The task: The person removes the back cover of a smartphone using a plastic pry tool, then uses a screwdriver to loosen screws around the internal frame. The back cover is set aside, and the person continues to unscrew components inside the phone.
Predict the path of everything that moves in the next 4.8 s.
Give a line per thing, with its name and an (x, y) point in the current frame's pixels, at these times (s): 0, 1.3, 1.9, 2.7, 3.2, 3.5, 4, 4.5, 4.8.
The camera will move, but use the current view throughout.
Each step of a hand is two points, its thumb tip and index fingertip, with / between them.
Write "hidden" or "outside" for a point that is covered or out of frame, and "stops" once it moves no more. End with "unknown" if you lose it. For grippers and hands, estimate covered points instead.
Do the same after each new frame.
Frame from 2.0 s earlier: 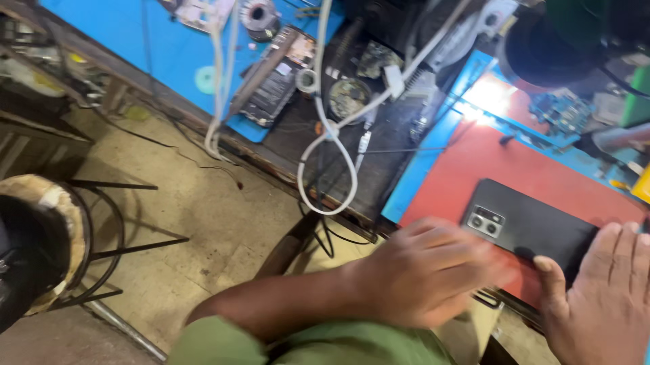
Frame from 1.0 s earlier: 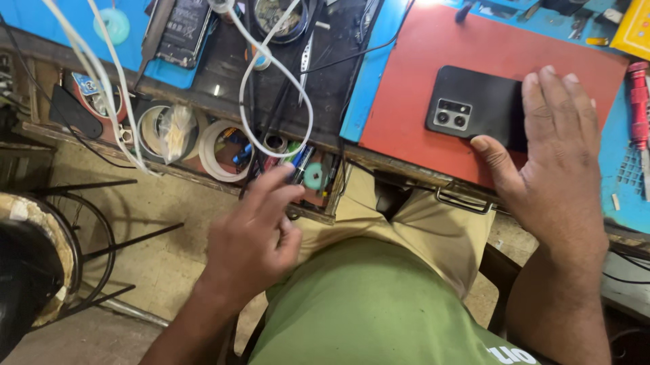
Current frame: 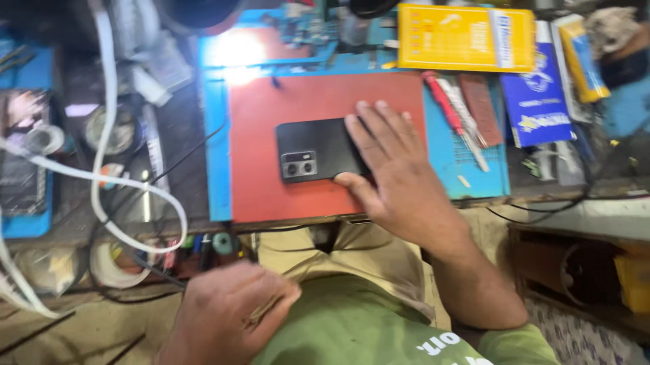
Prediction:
black smartphone: (327, 149) (327, 149) (353, 140) (357, 140) (357, 212) (357, 221) stops
phone back cover: (329, 149) (329, 149) (355, 139) (363, 138) (359, 215) (359, 223) stops
blue and white packet: (535, 93) (535, 93) outside (600, 67) stops
yellow utility knife: hidden hidden (572, 56) (620, 85) (427, 145) (376, 156) (365, 160) (368, 164) (369, 166)
left hand: (289, 300)/(286, 293) (336, 173)/(338, 110) (339, 168)/(340, 109) (363, 159)/(351, 110) (353, 201)/(344, 145) (348, 212)/(333, 163) stops
right hand: (342, 182)/(354, 121) (508, 116)/(561, 68) outside (600, 94)/(631, 88) (428, 145)/(423, 123) (387, 164)/(378, 144) (382, 168)/(368, 147) (382, 172)/(366, 148) (379, 183)/(365, 151)

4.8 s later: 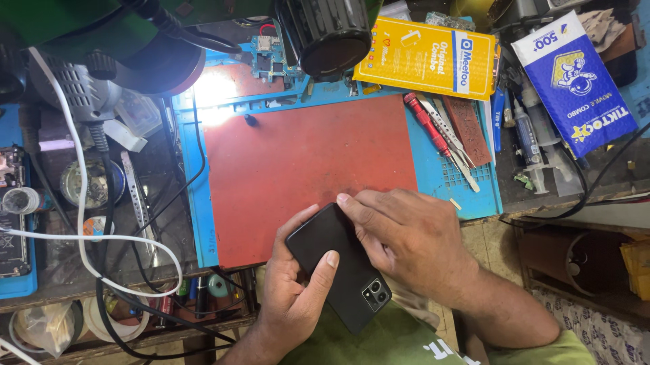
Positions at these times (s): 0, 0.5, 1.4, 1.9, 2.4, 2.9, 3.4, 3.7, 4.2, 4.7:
black smartphone: (341, 268) (340, 269) (350, 330) (364, 339) (358, 332) (357, 330) (356, 334) (357, 333) (359, 343) (285, 253)
phone back cover: (343, 269) (342, 270) (350, 330) (364, 339) (359, 332) (357, 330) (356, 338) (357, 336) (359, 344) (289, 240)
yellow utility knife: (349, 208) (352, 211) (365, 263) (382, 248) (400, 234) (385, 155) stops
metal tweezers: (448, 133) (448, 133) (448, 133) (448, 133) (448, 133) (448, 133) (464, 122) (527, 129) (399, 270) (391, 277)
left hand: (332, 258)/(314, 210) (332, 257)/(317, 210) (360, 300)/(338, 266) (372, 305)/(366, 267) (362, 298)/(350, 270) (363, 302)/(351, 269) (368, 308)/(352, 288) (369, 310)/(350, 293) (368, 320)/(357, 288) (344, 327)/(296, 209)
right hand: (361, 227)/(342, 200) (355, 217)/(345, 200) (397, 283)/(374, 262) (395, 288)/(382, 269) (403, 243)/(390, 223) (449, 143)/(456, 137) (467, 129)/(475, 128) (524, 139)/(554, 118) (376, 292)/(359, 270) (380, 247)/(368, 237)

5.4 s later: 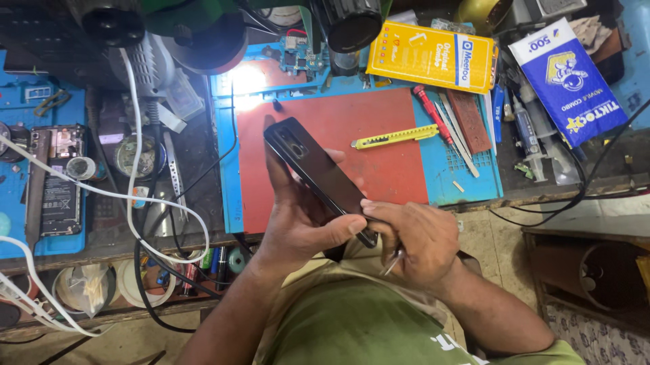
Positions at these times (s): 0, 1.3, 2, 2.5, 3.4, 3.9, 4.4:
black smartphone: (317, 185) (327, 189) (349, 240) (354, 310) (370, 327) (376, 325) (376, 318)
phone back cover: (321, 177) (333, 180) (354, 232) (365, 304) (412, 320) (434, 313) (445, 300)
metal tweezers: (393, 262) (396, 256) (471, 210) (469, 272) (526, 266) (549, 253) (571, 240)
left hand: (355, 223)/(280, 135) (353, 218)/(281, 131) (368, 283)/(313, 173) outside/(343, 237) outside/(351, 237) outside/(361, 242) outside/(362, 240)
right hand: (370, 220)/(372, 206) (387, 233)/(376, 192) (400, 265)/(381, 229) (411, 338)/(394, 315) (461, 345)/(440, 307) (498, 347)/(469, 293) (511, 335)/(480, 290)

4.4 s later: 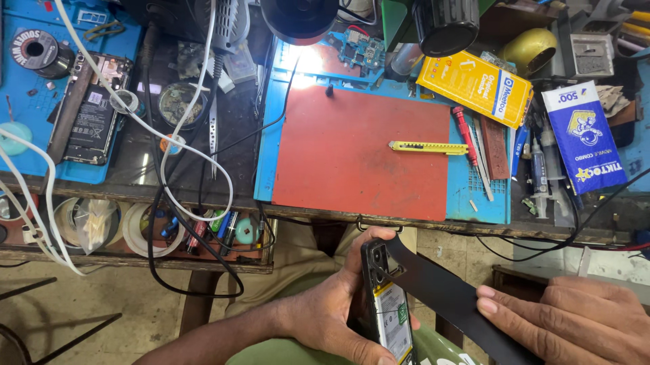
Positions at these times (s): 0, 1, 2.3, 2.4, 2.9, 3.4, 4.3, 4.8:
black smartphone: (389, 304) (388, 303) (385, 308) (382, 304) (362, 296) stops
phone back cover: (452, 301) (482, 274) (443, 192) (430, 169) (422, 175) (440, 187) (450, 181) (464, 183)
metal tweezers: (584, 264) (589, 293) hidden hidden (508, 136) (537, 156) (563, 158) (580, 169)
left hand: (383, 361)/(386, 232) (380, 362)/(386, 232) (369, 364)/(399, 238) (370, 353)/(418, 276) (367, 302)/(397, 256) (368, 304)/(398, 241) (365, 306)/(393, 247) (367, 305)/(395, 234)
right hand: (506, 341)/(488, 296) (534, 314)/(509, 255) (491, 177)/(491, 161) (463, 162)/(478, 155) (452, 154)/(450, 144) (478, 171)/(480, 142) (493, 169)/(494, 152) (520, 170)/(523, 159)

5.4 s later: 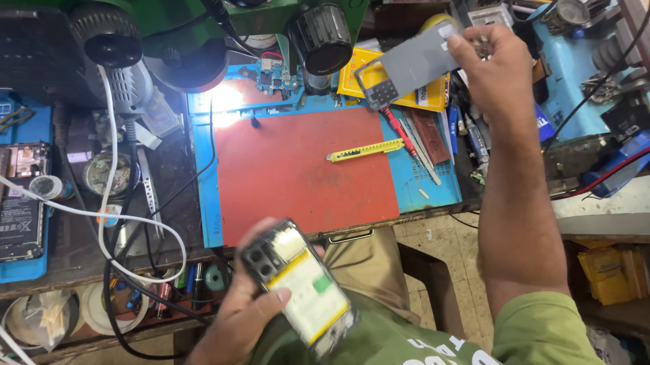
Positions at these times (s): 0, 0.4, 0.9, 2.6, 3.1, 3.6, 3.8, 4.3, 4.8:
black smartphone: (298, 289) (290, 207) (304, 204) (303, 197) stops
phone back cover: (409, 65) (396, 84) stops
metal tweezers: (481, 48) (345, 131) (366, 132) stops
teal electric screwdriver: hidden hidden hidden hidden (248, 253) (370, 281) (315, 307) outside outside
left hand: (283, 295)/(271, 225) (291, 242)/(230, 180) (284, 240)/(244, 179) unknown
right hand: (455, 40)/(466, 33) (360, 139)/(335, 121) (379, 152)/(369, 136) (345, 206)/(343, 190) (353, 220)/(349, 174) (371, 314)/(356, 266) (324, 344)/(313, 278) (297, 357)/(270, 342) (473, 314)/(445, 297)

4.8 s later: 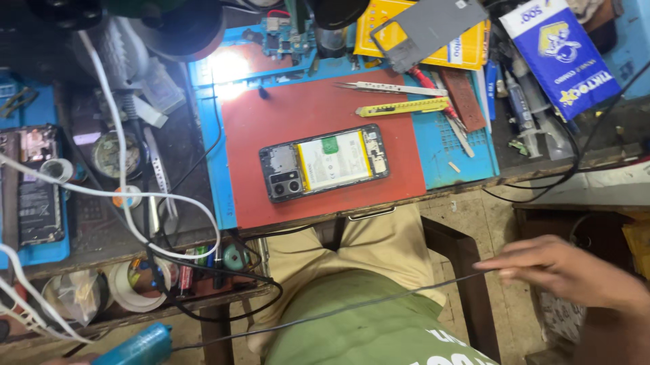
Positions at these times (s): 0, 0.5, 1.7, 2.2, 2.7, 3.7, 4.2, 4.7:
black smartphone: (324, 163) (324, 163) (324, 163) (335, 164) (317, 176) (323, 163) stops
teal electric screwdriver: (132, 350) (173, 320) (349, 275) (432, 257) (469, 222) (389, 254) (390, 258) (380, 265)
left hand: outside (163, 347)/(168, 286) (219, 337)/(208, 294) (314, 203)/(307, 130) (304, 178)/(297, 164) (279, 171)/(338, 141) (281, 171)/(339, 142) (280, 175)/(332, 138)
right hand: (508, 283)/(477, 265) (449, 236)/(449, 226) (374, 304)/(335, 252) (441, 288)/(424, 231) (504, 235)/(455, 190) (387, 273)/(376, 237) (386, 277)/(374, 239) (377, 281)/(367, 242)

